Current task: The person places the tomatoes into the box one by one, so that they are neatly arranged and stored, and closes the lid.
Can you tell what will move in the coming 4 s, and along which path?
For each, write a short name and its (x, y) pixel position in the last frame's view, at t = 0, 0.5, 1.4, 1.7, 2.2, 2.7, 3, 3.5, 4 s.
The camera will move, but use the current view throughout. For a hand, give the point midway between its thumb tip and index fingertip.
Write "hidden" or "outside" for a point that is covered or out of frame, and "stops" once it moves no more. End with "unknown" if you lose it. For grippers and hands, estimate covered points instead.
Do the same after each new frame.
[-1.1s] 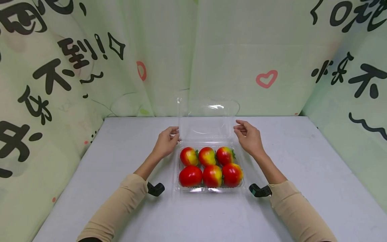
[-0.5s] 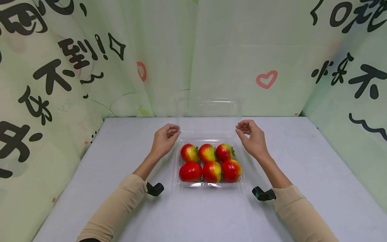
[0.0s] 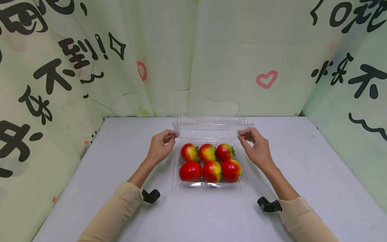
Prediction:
clear plastic clamshell box with hinged lid: (210, 151) (210, 156) (210, 160) stops
left hand: (182, 136) (180, 139) (180, 157) (181, 162) (182, 165) (183, 181) stops
right hand: (244, 136) (247, 145) (252, 162) (250, 166) (246, 169) (246, 183) stops

